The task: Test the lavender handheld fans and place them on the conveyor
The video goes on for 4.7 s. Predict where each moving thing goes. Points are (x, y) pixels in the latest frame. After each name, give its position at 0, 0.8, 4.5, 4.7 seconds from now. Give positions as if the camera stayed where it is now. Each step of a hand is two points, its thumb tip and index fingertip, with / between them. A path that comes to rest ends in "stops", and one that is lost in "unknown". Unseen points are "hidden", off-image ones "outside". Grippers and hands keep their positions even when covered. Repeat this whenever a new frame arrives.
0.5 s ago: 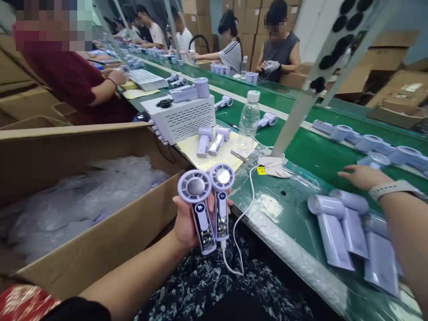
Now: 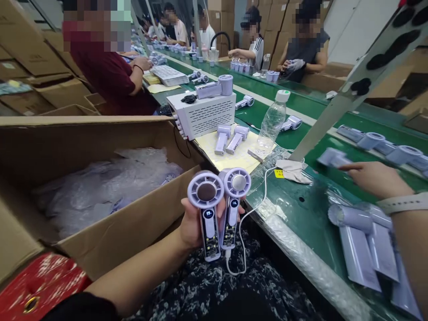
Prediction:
lavender handheld fan: (208, 212) (262, 180) (280, 179) (295, 181)
lavender handheld fan: (233, 203) (284, 169) hidden hidden
lavender handheld fan: (376, 182) (315, 193) stops
lavender handheld fan: (291, 123) (291, 123) (378, 151) (340, 177)
white charging cable: (241, 232) (289, 274) (264, 249) (264, 249)
left hand: (180, 200)/(219, 221) (251, 172)/(263, 176) (278, 166)/(292, 185) (291, 172)/(310, 177)

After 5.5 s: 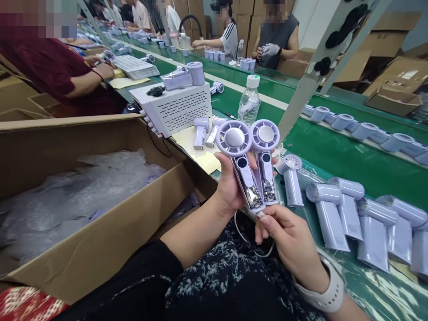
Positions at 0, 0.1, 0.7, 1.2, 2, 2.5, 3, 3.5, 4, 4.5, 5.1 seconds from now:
lavender handheld fan: (241, 162) (245, 163) (224, 165) (231, 177) (259, 174) (312, 203) (298, 203) (290, 195) (285, 195) (288, 202) (297, 211)
lavender handheld fan: (266, 159) (269, 159) (249, 159) (255, 164) (321, 199) (354, 233) (358, 231) (348, 230) (341, 224) (339, 230) (349, 236)
white charging cable: (251, 247) (249, 245) (245, 243) (234, 237) (251, 195) (261, 170) stops
left hand: (216, 144)/(254, 170) (222, 149)/(259, 173) (202, 149)/(239, 172) (202, 173)/(247, 185) (261, 181)/(264, 175) (324, 249)/(316, 217) (314, 236)/(309, 206) (300, 214)/(292, 200) (299, 213)/(292, 200) (295, 197)/(283, 194) (320, 231)/(310, 212)
right hand: (259, 212)/(261, 228) (262, 211)/(263, 230) (261, 204)/(259, 225) (263, 206)/(260, 229) (314, 210)/(306, 204) (342, 247)/(327, 226) (343, 248)/(329, 231) (334, 236)/(319, 227) (334, 230)/(317, 224) (359, 224)/(321, 220) (359, 224)/(337, 231)

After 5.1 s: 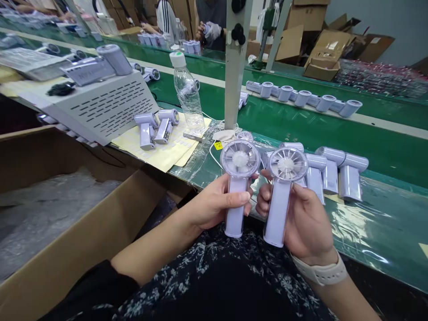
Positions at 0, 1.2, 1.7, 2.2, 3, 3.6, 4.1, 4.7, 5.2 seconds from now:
lavender handheld fan: (237, 183) (252, 190) (241, 195) (229, 202) (248, 215) (314, 199) hidden hidden hidden
lavender handheld fan: (239, 151) (239, 151) (239, 151) (239, 151) (239, 151) (239, 151) (239, 151) (246, 147) (219, 152)
lavender handheld fan: (282, 189) (306, 199) (320, 195) (334, 192) (267, 197) (345, 201) hidden hidden hidden
lavender handheld fan: (214, 96) (214, 96) (214, 96) (214, 96) (214, 96) (214, 96) (245, 100) (281, 104) (249, 127)
left hand: (250, 194)/(252, 180) (251, 209)/(250, 179) unknown
right hand: (288, 177)/(273, 188) (281, 209)/(286, 179) unknown

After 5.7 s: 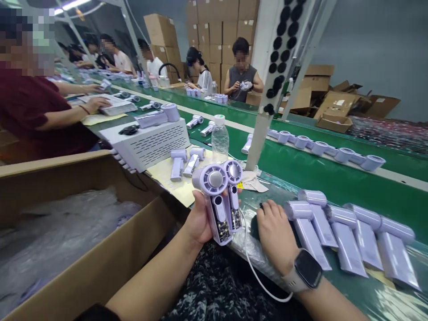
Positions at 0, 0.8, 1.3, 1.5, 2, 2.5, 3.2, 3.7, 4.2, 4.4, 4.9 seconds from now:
lavender handheld fan: (216, 201) (202, 197) (184, 200) (185, 206) (188, 225) (182, 248) (187, 251) (189, 242) (208, 212) (243, 203) (290, 239)
lavender handheld fan: (233, 190) (227, 188) (220, 187) (222, 190) (222, 216) (221, 244) (222, 258) (219, 244) (288, 225) (337, 239) (319, 242)
white charging cable: (257, 278) (208, 267) (205, 268) (206, 279) (263, 280) (263, 280) (263, 280) (263, 280) (263, 280) (263, 280) hidden
white wiping cloth: (253, 181) (253, 181) (253, 181) (253, 181) (246, 178) (238, 232) (232, 214) (233, 182) (250, 191) (250, 191) hidden
left hand: (198, 192)/(229, 198) (196, 191)/(229, 201) (176, 198)/(218, 207) (178, 210)/(223, 212) (176, 213)/(214, 229) (183, 230)/(221, 253) (199, 218)/(222, 262) (198, 213)/(220, 250) (223, 203)/(227, 195) (241, 217)/(242, 191) (277, 247)/(271, 222)
right hand: (265, 217)/(260, 211) (237, 232)/(235, 256) (240, 232)/(241, 261) (243, 231)/(241, 257) (254, 180)/(250, 181) (232, 207)/(228, 185) (220, 217)/(203, 197) (226, 178)/(232, 181) (269, 254)/(265, 231) (312, 245)/(301, 229) (300, 249)/(291, 235)

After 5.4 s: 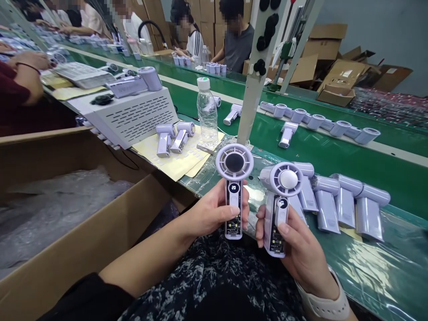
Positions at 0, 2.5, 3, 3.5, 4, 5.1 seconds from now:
lavender handheld fan: (234, 187) hidden hidden (238, 216) (255, 208) (248, 197)
lavender handheld fan: (280, 203) hidden hidden (279, 226) (291, 227) (305, 231)

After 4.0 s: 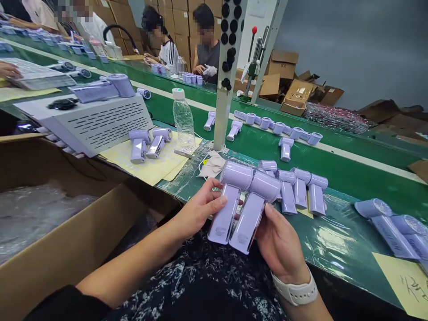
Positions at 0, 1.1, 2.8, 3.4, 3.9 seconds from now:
lavender handheld fan: (228, 199) (222, 191) (194, 207) (178, 225) (142, 245)
lavender handheld fan: (254, 208) (261, 207) (292, 203) (227, 185) (227, 185)
left hand: (231, 197)/(226, 192) (223, 194)/(227, 184) (211, 186)/(196, 162) (191, 201)/(186, 185) (152, 231)/(140, 220)
right hand: (266, 201)/(252, 196) (272, 198)/(259, 200) (279, 208)/(287, 172) (209, 164)/(219, 145) (168, 126)/(191, 108)

